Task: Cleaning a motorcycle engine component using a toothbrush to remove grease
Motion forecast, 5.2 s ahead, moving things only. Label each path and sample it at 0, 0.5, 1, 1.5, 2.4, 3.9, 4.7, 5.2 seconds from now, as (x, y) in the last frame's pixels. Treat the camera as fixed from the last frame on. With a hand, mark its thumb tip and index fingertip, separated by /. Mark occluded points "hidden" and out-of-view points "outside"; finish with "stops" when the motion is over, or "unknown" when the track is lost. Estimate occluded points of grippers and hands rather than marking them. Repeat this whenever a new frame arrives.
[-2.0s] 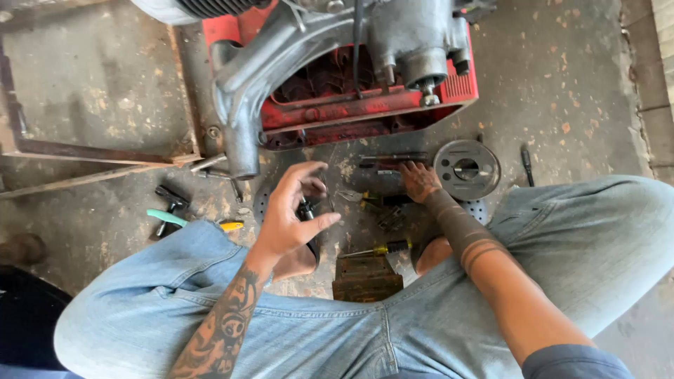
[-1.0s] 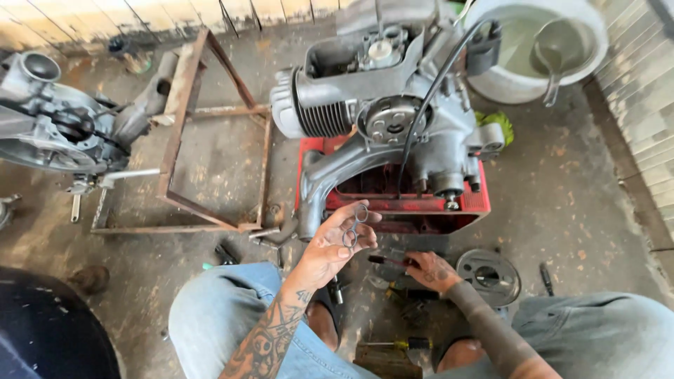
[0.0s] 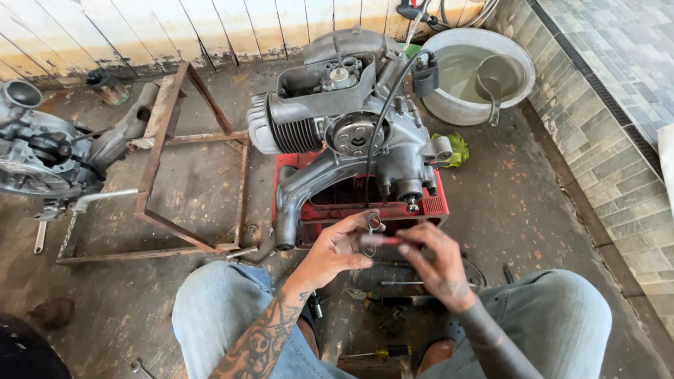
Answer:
red toothbrush: (397, 241) (406, 231) (400, 238) (404, 229) (408, 236) (420, 219) (406, 240) (407, 241)
left hand: (375, 268)/(378, 213) (378, 266)/(380, 213) (376, 256)/(376, 207) (375, 243)/(375, 212) (377, 250)/(382, 228) (380, 254)/(385, 235) (369, 251)/(371, 225) (371, 257)/(373, 222)
right hand: (400, 246)/(396, 235) (410, 236)/(407, 225) (406, 243)/(402, 234) (412, 235)/(412, 221) (417, 240)/(418, 231) (427, 226)/(429, 216) (414, 242)/(415, 231) (417, 241)/(416, 232)

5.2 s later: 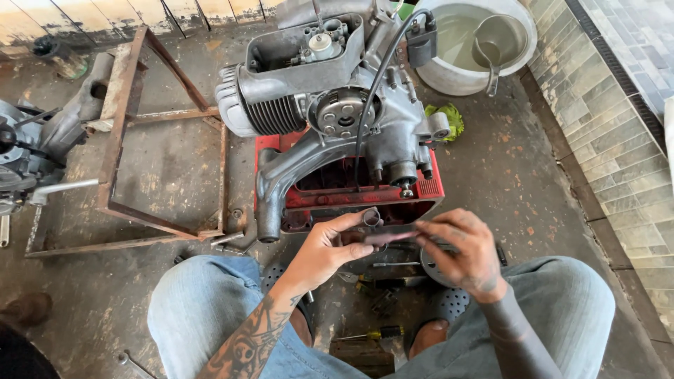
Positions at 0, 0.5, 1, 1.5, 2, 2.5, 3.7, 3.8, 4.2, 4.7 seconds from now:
red toothbrush: (408, 235) (410, 231) (416, 224) (421, 222) (410, 233) (417, 230) (407, 238) (419, 226) (409, 233) (418, 226)
small metal wire rings: (375, 227) (371, 224) (368, 218) (363, 217) (363, 214) (359, 213) (374, 231) (372, 232) (379, 234) (379, 237)
left hand: (368, 252)/(371, 214) (368, 250)/(369, 207) (366, 245)/(362, 202) (351, 219)/(358, 203) (353, 216)/(358, 209) (351, 217)/(357, 211) (364, 227)/(374, 222) (359, 230)/(369, 221) (370, 245)/(376, 217) (370, 247)/(378, 219)
right hand: (418, 235)/(418, 225) (420, 235)/(421, 226) (425, 229)/(426, 220) (429, 224)/(432, 215) (421, 233)/(420, 225) (426, 231)/(428, 223) (418, 237)/(418, 231) (428, 227)/(429, 219) (421, 232)/(420, 225) (427, 229)/(430, 219)

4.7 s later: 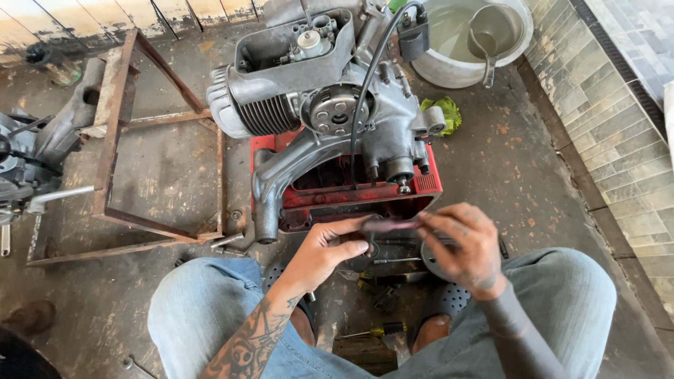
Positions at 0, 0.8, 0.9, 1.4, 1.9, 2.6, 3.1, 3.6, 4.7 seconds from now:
red toothbrush: (411, 224) (411, 223) (413, 222) (410, 224) (421, 219) (430, 210) (424, 214) stops
small metal wire rings: (373, 237) (378, 232) (378, 231) (377, 225) (375, 226) (380, 226) (377, 225) (377, 226) (376, 219)
left hand: (364, 247)/(371, 218) (365, 247)/(370, 215) (363, 248)/(368, 217) (360, 243)/(364, 212) (360, 242)/(366, 212) (363, 246)/(369, 217) (362, 243)/(367, 216) (364, 244)/(371, 215) (361, 239)/(362, 206)
right hand: (420, 228)/(423, 218) (423, 224)/(425, 217) (425, 223)/(427, 217) (420, 224)/(422, 215) (433, 221)/(432, 213) (439, 212)/(441, 205) (434, 219)/(435, 210) stops

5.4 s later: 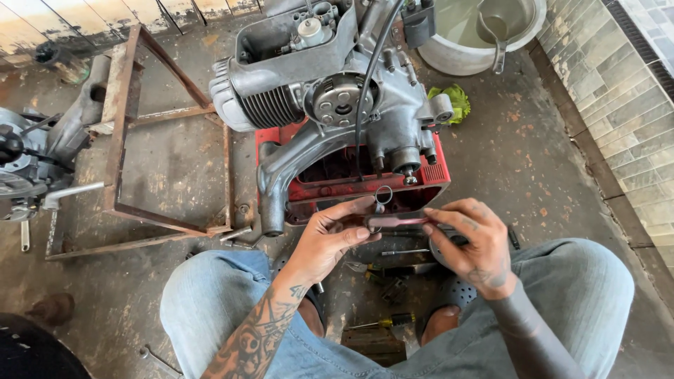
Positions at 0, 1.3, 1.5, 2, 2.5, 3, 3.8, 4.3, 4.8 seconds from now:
red toothbrush: (417, 221) (417, 221) (418, 222) (420, 218) (417, 223) (440, 202) (422, 213) (418, 220) (437, 203)
small metal wire rings: (381, 204) (363, 207) (361, 208) (368, 211) (372, 210) stops
left hand: (369, 233)/(370, 199) (360, 220)/(365, 202) (359, 217)/(361, 203) (360, 216)/(357, 207) (363, 219)/(356, 205) (362, 218)/(357, 205) (364, 217)/(361, 200) (362, 220)/(360, 199) (364, 224)/(364, 201)
right hand: (427, 224)/(429, 216) (430, 221)/(432, 216) (431, 219)/(432, 215) (432, 219)/(434, 212) (427, 224)/(429, 215) (449, 207)/(455, 198) (433, 217)/(436, 208) (431, 222)/(432, 215) (447, 208)/(451, 200)

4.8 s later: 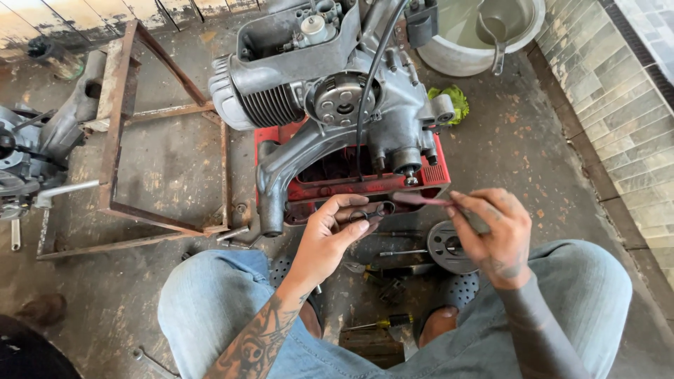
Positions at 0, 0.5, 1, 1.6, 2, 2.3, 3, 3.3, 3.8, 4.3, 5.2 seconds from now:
red toothbrush: (440, 202) (419, 218) (413, 224) (436, 195) (442, 213) (434, 226) (440, 211) (434, 212) (439, 202) (444, 201) (427, 218)
small metal wire rings: (378, 211) (379, 213) (378, 217) (380, 217) (403, 221) (405, 222) (390, 210) (387, 210) (386, 213) (387, 210) (392, 197)
left hand: (366, 223)/(366, 199) (372, 226)/(370, 195) (370, 230)/(364, 182) (371, 228)/(365, 185) (387, 236)/(391, 204) (373, 216)/(394, 212) (378, 223)/(381, 203) (378, 222)/(377, 199) (379, 220)/(378, 197) (377, 218)/(376, 195) (374, 216)/(374, 193)
right hand: (450, 207)/(454, 199) (431, 218)/(433, 212) (425, 225)/(425, 215) (444, 209)/(438, 197) (414, 222)/(417, 215) (418, 224)/(416, 221) (445, 218)/(443, 196) (444, 217)/(449, 212) (446, 212)/(453, 204) (449, 210)/(455, 204) (437, 224)/(440, 216)

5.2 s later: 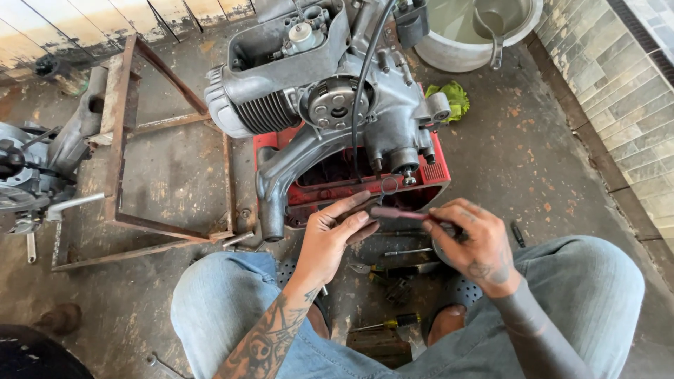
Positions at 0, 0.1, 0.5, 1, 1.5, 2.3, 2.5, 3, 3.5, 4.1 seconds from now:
red toothbrush: (418, 216) (426, 208) (419, 216) (406, 221) (406, 222) (440, 202) (433, 206) (418, 221) (437, 204) (451, 198)
small metal wire rings: (383, 197) (382, 193) (384, 203) (378, 205) (372, 208) (383, 216) (385, 218) (389, 220) stops
left hand: (365, 216)/(366, 193) (370, 218)/(369, 191) (377, 227)/(372, 199) (378, 220)/(377, 195) (363, 216)/(374, 208) (379, 226)/(388, 210) (382, 228)/(388, 210) (385, 233)/(390, 212) (387, 232)/(390, 207) (382, 231)/(386, 208)
right hand: (428, 222)/(430, 214) (436, 216)/(439, 209) (424, 224)/(427, 219) (414, 230)/(414, 229) (410, 232)/(411, 229) (445, 211)/(449, 201) (443, 212)/(445, 205) (430, 225)/(434, 217) (447, 210)/(449, 203) (465, 202)/(470, 195)

